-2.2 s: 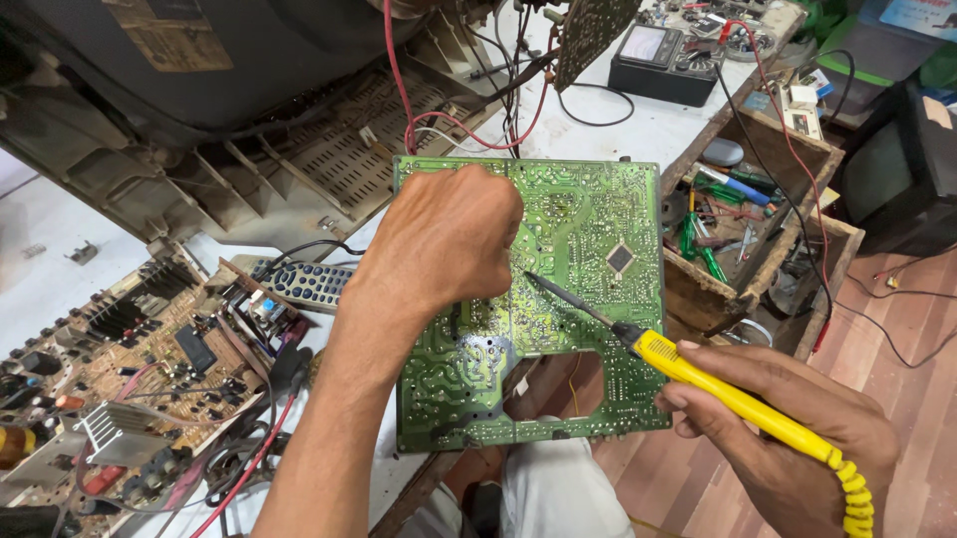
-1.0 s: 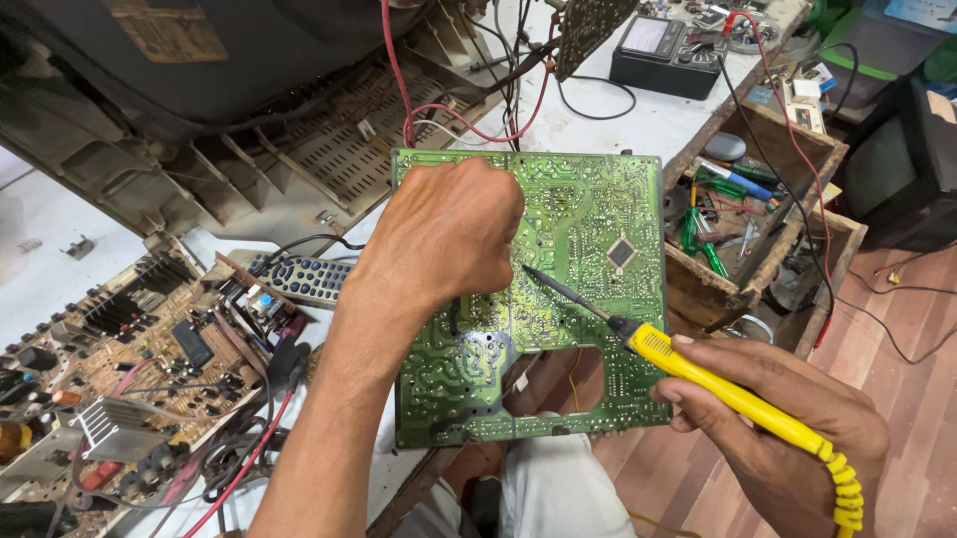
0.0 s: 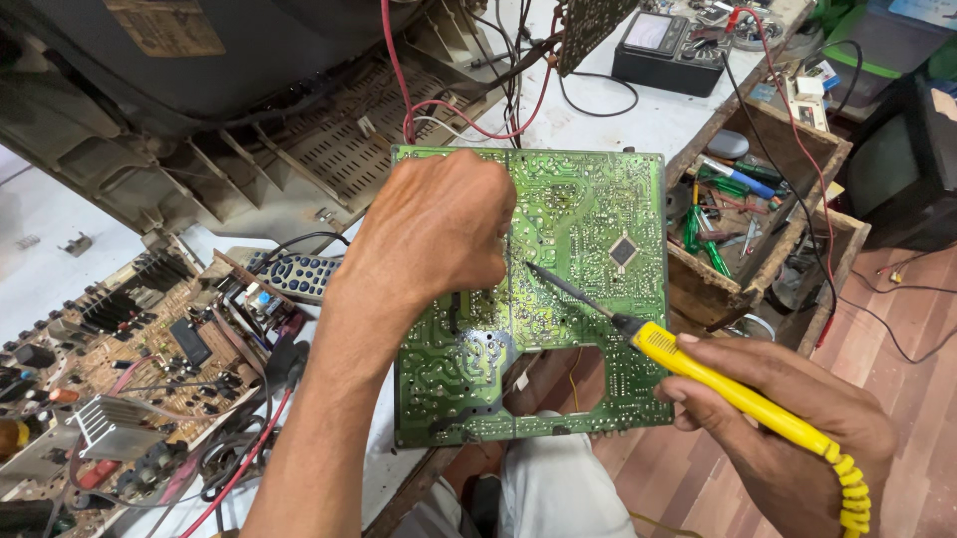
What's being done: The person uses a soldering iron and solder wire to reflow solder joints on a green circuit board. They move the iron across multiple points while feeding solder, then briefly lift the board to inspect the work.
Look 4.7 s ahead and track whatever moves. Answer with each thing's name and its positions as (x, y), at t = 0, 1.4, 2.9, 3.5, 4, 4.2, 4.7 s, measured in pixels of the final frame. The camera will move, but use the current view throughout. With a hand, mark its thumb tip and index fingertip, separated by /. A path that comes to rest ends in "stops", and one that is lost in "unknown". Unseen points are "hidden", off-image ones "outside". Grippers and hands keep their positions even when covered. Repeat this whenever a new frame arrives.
yellow soldering iron: (683, 363) (683, 364) (704, 358) (687, 369) (681, 368) (681, 367) (702, 369)
left hand: (470, 249)/(472, 235) (467, 252)/(463, 242) (455, 247)/(448, 239) (453, 250)/(461, 232) (455, 252)/(461, 234) (456, 250)/(464, 232) (456, 251)/(457, 233)
right hand: (677, 387)/(692, 339) (681, 386)/(689, 336) (707, 373)/(713, 332) (690, 383)/(693, 340) (686, 385)/(692, 340) (687, 382)/(690, 337) (706, 374)/(710, 339)

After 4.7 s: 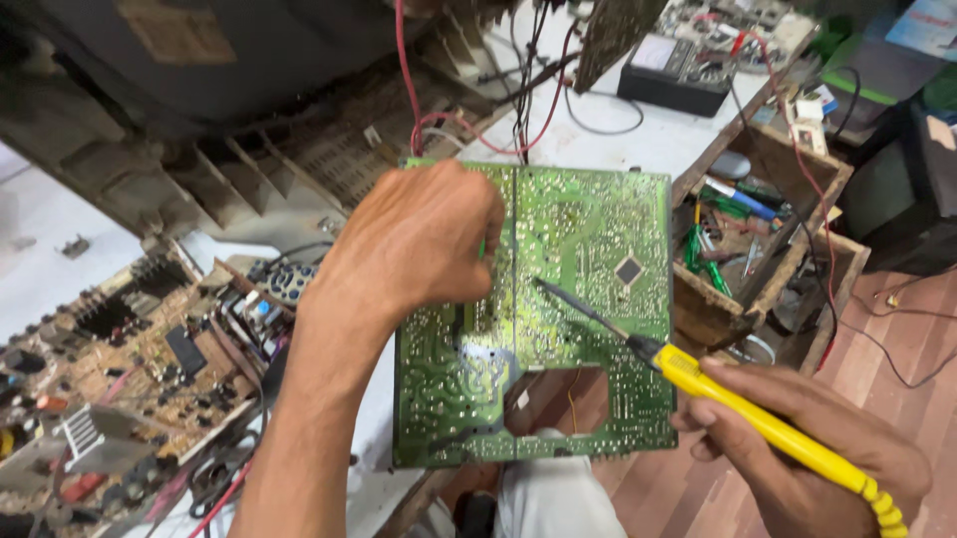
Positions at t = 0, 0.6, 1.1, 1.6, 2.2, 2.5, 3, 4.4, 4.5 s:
yellow soldering iron: (706, 387) (701, 380) (692, 376) (696, 377) (689, 377) (684, 378) (709, 348) (681, 317) (682, 317)
green solder wire spool: (481, 250) (481, 239) (482, 229) (467, 221) (467, 220) (462, 218) hidden hidden hidden
left hand: (462, 264)/(463, 246) (461, 258)/(470, 242) (461, 243)/(472, 229) (451, 238)/(460, 220) (445, 240)/(463, 222) (448, 236)/(460, 212) (452, 234)/(458, 222) stops
right hand: (709, 392)/(714, 357) (703, 391)/(710, 352) (697, 393)/(705, 350) (698, 395)/(707, 350) (691, 395)/(702, 347) (691, 394)/(700, 350) (739, 348)/(722, 332) (712, 306)/(687, 305) (717, 302)/(688, 300)

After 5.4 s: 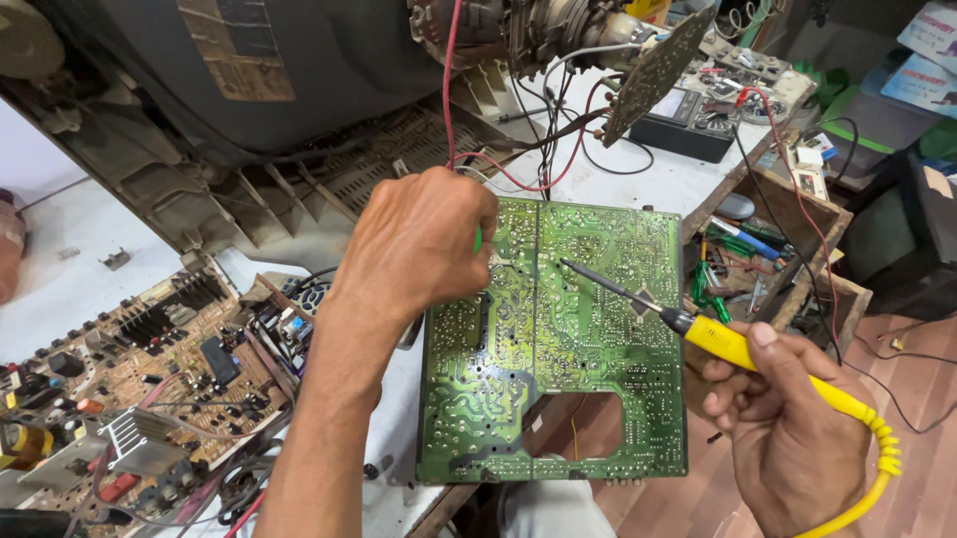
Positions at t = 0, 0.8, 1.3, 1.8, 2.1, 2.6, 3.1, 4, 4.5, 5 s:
yellow soldering iron: (725, 344) (689, 351) (681, 353) (661, 355) (658, 360) (658, 354) (655, 354) stops
left hand: (464, 249)/(470, 240) (458, 242)/(464, 237) (458, 250)/(462, 236) (449, 259)/(460, 249) (452, 263)/(459, 245) stops
right hand: (767, 339)/(738, 334) (721, 350)/(700, 335) (711, 358)/(695, 335) (693, 360)/(674, 336) (685, 363)/(664, 339) (690, 357)/(668, 337) (690, 358)/(663, 336) stops

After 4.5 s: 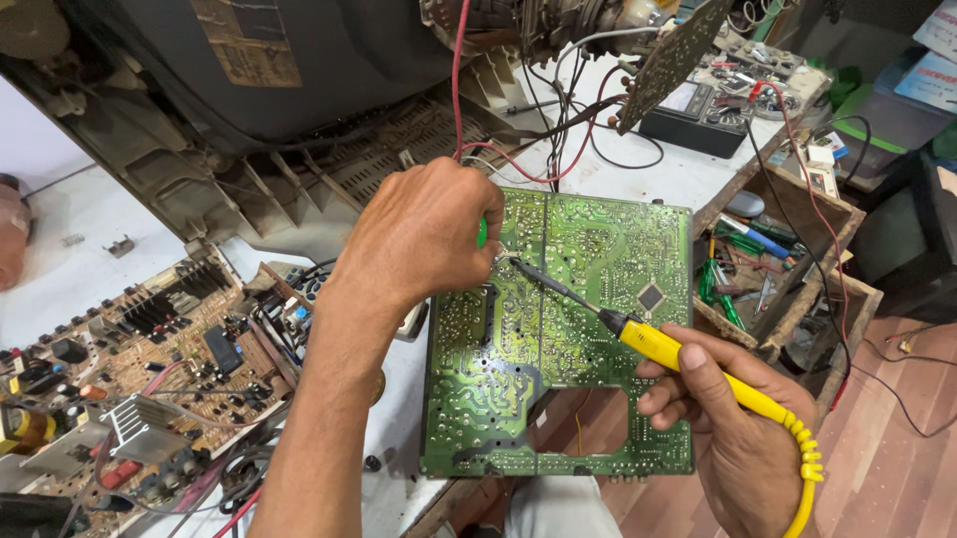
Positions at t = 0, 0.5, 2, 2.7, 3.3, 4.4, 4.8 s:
yellow soldering iron: (661, 350) (659, 348) (745, 349) (765, 345) (749, 346) (730, 360) (730, 359)
green solder wire spool: (481, 232) (482, 232) (497, 229) stops
left hand: (468, 255)/(479, 241) (467, 255)/(478, 243) (515, 251)/(507, 235) (522, 232)/(521, 212) (515, 232)/(517, 221) stops
right hand: (694, 352)/(669, 330) (693, 352)/(669, 330) (800, 348)/(759, 337) (816, 343)/(779, 331) (778, 353)/(766, 327) (730, 377)/(740, 346) (728, 376)/(737, 345)

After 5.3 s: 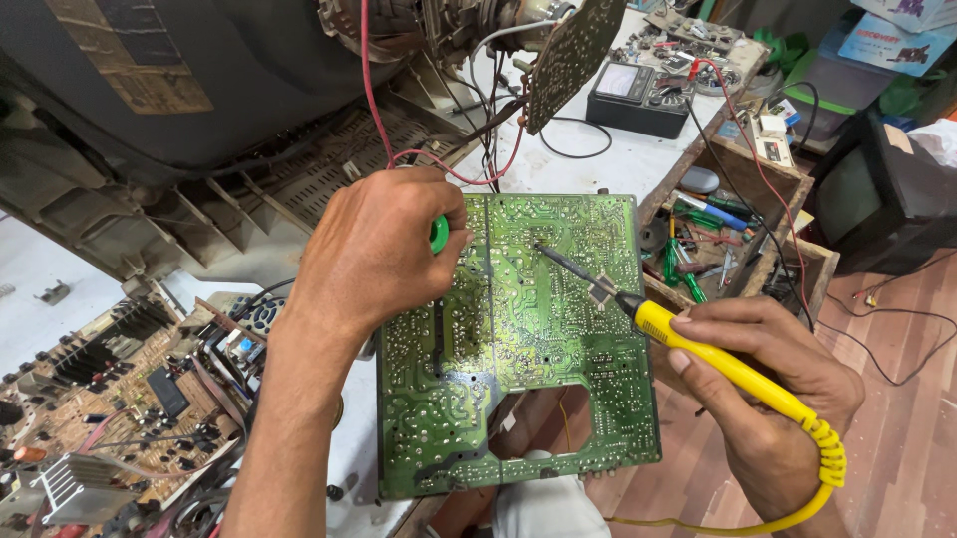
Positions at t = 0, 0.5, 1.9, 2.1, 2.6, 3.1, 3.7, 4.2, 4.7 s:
yellow soldering iron: (677, 339) (694, 336) (678, 342) (682, 342) (685, 343) (692, 346) (706, 339) (718, 325) (719, 321)
right hand: (678, 356)/(683, 325) (697, 352)/(702, 322) (678, 357)/(684, 329) (683, 357)/(688, 326) (687, 356)/(693, 324) (699, 356)/(704, 333) (717, 347)/(716, 329) (730, 330)/(726, 309) (733, 326)/(729, 304)

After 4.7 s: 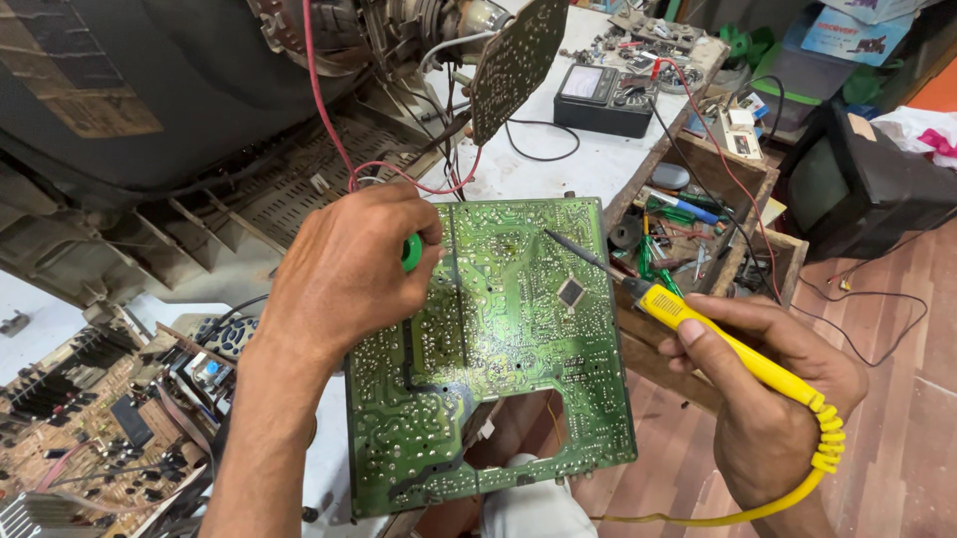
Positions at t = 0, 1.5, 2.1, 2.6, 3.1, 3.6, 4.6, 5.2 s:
yellow soldering iron: (683, 320) (685, 321) (681, 315) (671, 320) (670, 320) (673, 322) (693, 344) (704, 328)
green solder wire spool: (411, 251) (410, 250) (412, 250) (418, 248) (414, 249) (413, 250) (416, 257) (386, 243)
left hand: (426, 252)/(425, 242) (427, 251)/(428, 238) (425, 248)/(430, 235) (427, 251)/(434, 237) (423, 254)/(431, 236) (420, 255)/(430, 241) (433, 272)/(426, 260) (397, 249)/(397, 242)
right hand: (696, 324)/(692, 302) (698, 322)/(694, 300) (695, 318)/(691, 300) (683, 317)/(681, 299) (683, 321)/(681, 303) (687, 322)/(683, 303) (734, 338)/(713, 334) (738, 321)/(722, 320)

